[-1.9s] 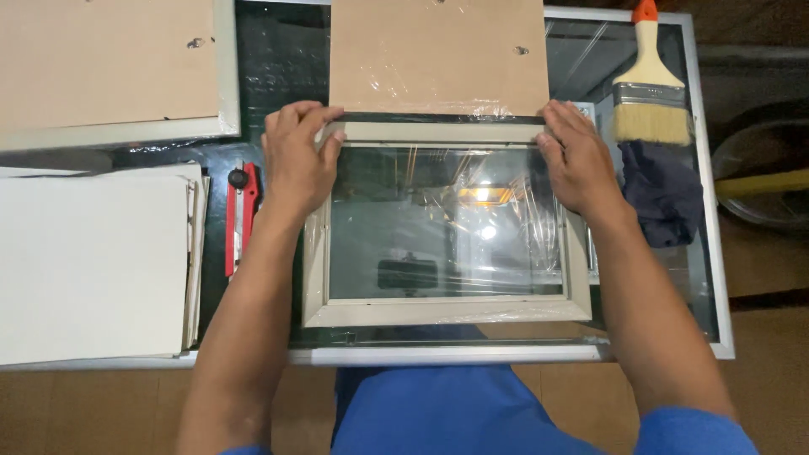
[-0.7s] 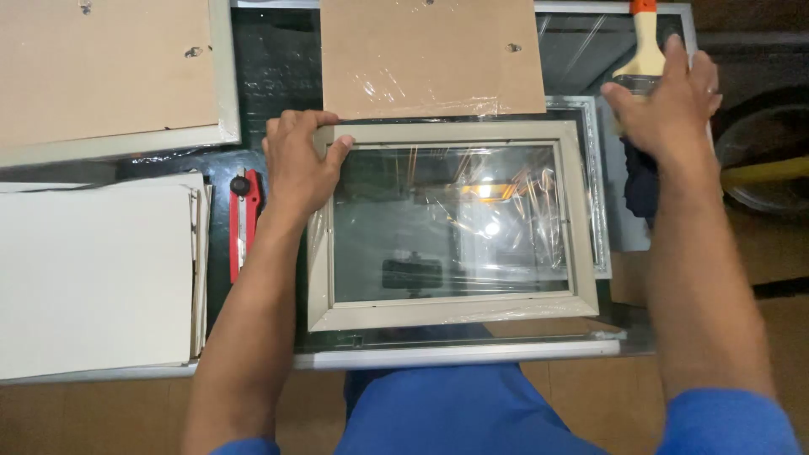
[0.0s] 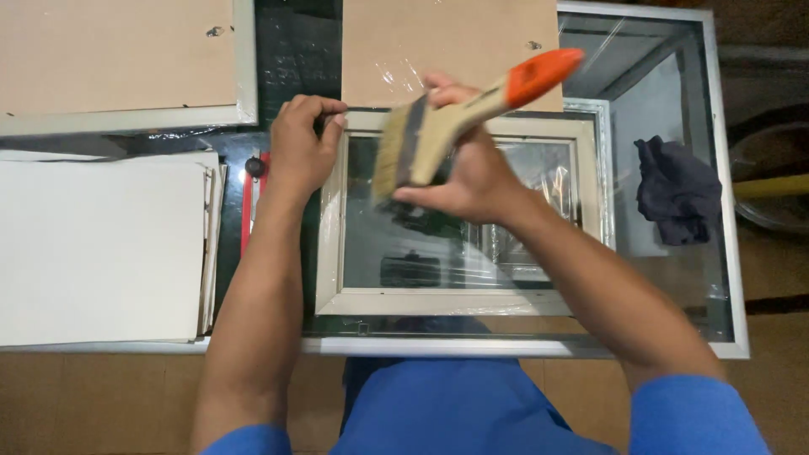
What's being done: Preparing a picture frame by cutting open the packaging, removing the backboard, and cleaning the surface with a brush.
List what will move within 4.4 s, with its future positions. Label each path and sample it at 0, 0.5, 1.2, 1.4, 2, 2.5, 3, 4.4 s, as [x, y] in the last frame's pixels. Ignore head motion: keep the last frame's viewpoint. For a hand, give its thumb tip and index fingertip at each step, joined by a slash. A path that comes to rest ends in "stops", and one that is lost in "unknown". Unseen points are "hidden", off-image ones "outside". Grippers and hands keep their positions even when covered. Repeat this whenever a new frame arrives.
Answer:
wide paintbrush with orange-tipped handle: [445, 126] [634, 152] [670, 224] [580, 242] [678, 185] [376, 143] [425, 243] [581, 309]
left hand: [338, 121]/[342, 112] [358, 125]/[339, 109] [361, 125]/[342, 108] [361, 125]/[342, 108] [361, 124]/[342, 107] [335, 110]/[338, 109] [352, 121]/[341, 108] [360, 127]/[338, 106]
right hand: [402, 191]/[433, 100] [610, 204]/[628, 113] [632, 291]/[635, 215] [525, 301]/[548, 220] [634, 221]/[658, 158] [388, 176]/[390, 163] [436, 254]/[406, 231] [607, 322]/[550, 304]

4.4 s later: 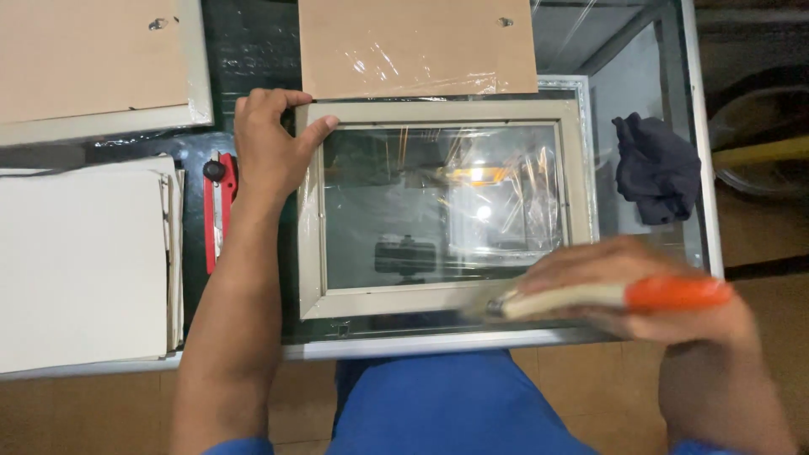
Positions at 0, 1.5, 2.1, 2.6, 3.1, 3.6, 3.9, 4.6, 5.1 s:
wide paintbrush with orange-tipped handle: [562, 298] [688, 226] [540, 202] [441, 192] [621, 139] [525, 192] [555, 206] [556, 215] [493, 229]
left hand: [332, 122]/[307, 101] [328, 119]/[310, 99] [316, 113]/[308, 101] [304, 109]/[308, 104] [319, 113]/[309, 101] [500, 236]/[501, 172] [538, 237]/[531, 216] [544, 235]/[537, 206] [483, 248]/[470, 222]
right hand: [590, 308]/[533, 294] [669, 219]/[678, 196] [529, 210]/[516, 181] [434, 198]/[425, 149] [617, 140]/[614, 108] [533, 207]/[524, 177] [620, 59]/[579, 75] [577, 78]/[559, 90] [550, 98]/[552, 102]

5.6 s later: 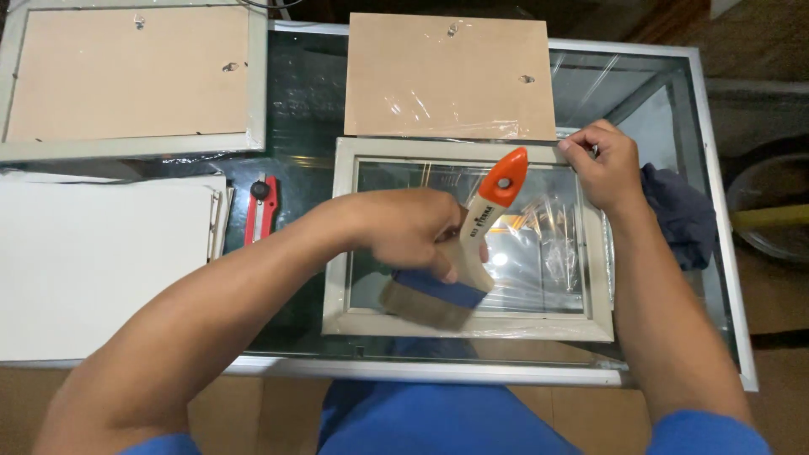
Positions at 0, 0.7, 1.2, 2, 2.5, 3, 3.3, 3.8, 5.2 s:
wide paintbrush with orange-tipped handle: [468, 250] [411, 105] [388, 135] [418, 256] [458, 257] [475, 234] [463, 111] [493, 191] [548, 178]
left hand: [444, 262]/[450, 245] [398, 122]/[415, 95] [396, 166]/[378, 157] [408, 261]/[382, 247] [436, 266]/[431, 247] [466, 261]/[449, 244] [476, 146]/[460, 131] [487, 216]/[468, 196] [555, 200]/[562, 174]
right hand: [566, 149]/[566, 150] [569, 150]/[571, 151] [567, 148]/[567, 153] [569, 149]/[571, 155] [573, 147]/[573, 150] [569, 147]/[571, 154] [569, 150]/[570, 155] [568, 152]/[569, 159] [628, 119]/[584, 135]

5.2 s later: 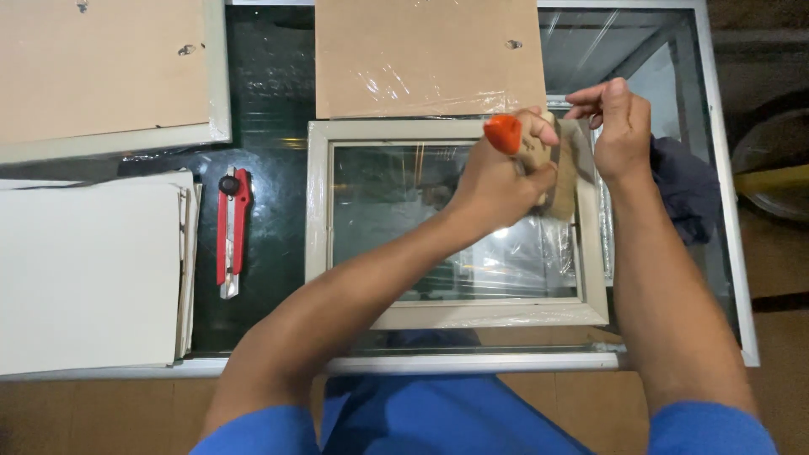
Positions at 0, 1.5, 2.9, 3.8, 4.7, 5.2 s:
wide paintbrush with orange-tipped handle: [533, 152] [278, 206] [319, 68] [438, 149] [519, 238] [565, 250]
left hand: [542, 175]/[548, 147] [317, 218]/[313, 204] [327, 99]/[349, 64] [447, 181]/[441, 156] [513, 264]/[512, 233] [555, 278]/[550, 244]
right hand: [620, 82]/[574, 103] [601, 84]/[569, 103] [593, 91]/[568, 106] [589, 89]/[560, 103] stops

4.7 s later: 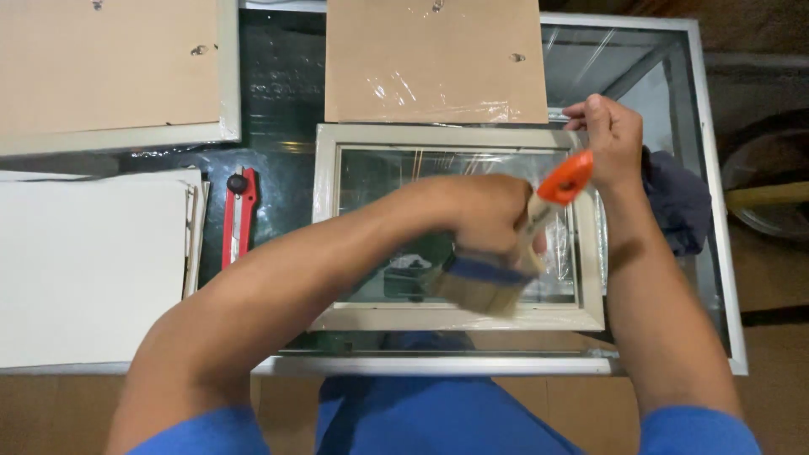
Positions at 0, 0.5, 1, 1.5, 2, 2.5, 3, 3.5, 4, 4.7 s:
wide paintbrush with orange-tipped handle: [525, 240] [569, 253] [589, 252] [513, 158] [277, 169] [526, 215] [327, 217] [437, 256] [355, 190] [415, 234]
left hand: [519, 265]/[518, 236] [560, 280]/[553, 248] [590, 262]/[601, 252] [521, 167]/[528, 149] [306, 173]/[306, 146] [532, 222]/[538, 210] [355, 221]/[353, 213] [447, 264]/[452, 257] [338, 222]/[375, 179] [403, 249]/[452, 210]
right hand: [592, 99]/[564, 113] [594, 101]/[561, 117] [612, 97]/[565, 114] [608, 96]/[571, 111] [603, 96]/[569, 113] [598, 98]/[568, 112] [592, 99]/[565, 114] [594, 101]/[569, 115] [559, 136]/[556, 124] [541, 151]/[546, 131]

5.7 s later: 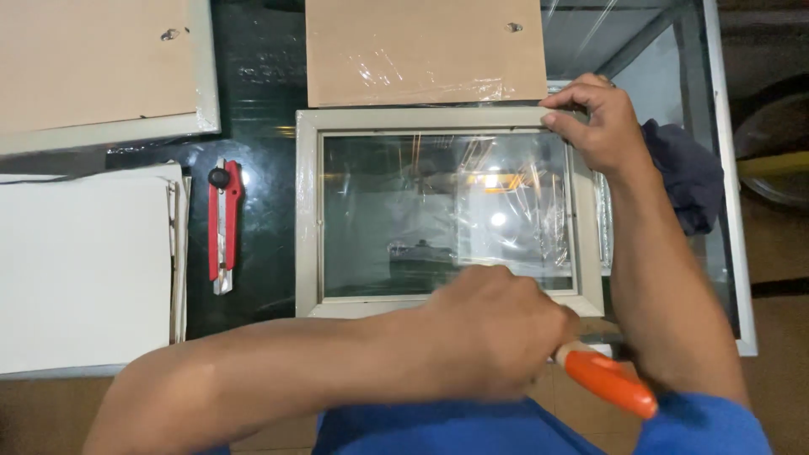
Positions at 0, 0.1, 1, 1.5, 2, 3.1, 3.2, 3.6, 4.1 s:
wide paintbrush with orange-tipped handle: [556, 348] [573, 302] [527, 119] [317, 141] [501, 182] [508, 253] [427, 253] [322, 249] [447, 237]
left hand: [526, 332]/[535, 328] [565, 329]/[581, 314] [540, 124]/[541, 106] [336, 149]/[332, 130] [519, 196]/[521, 183] [515, 268]/[519, 257] [440, 268]/[440, 259] [332, 256]/[342, 238] [444, 253]/[458, 235]
right hand: [549, 119]/[546, 108] [567, 97]/[545, 108] [589, 92]/[565, 87] [552, 120]/[546, 106] stops

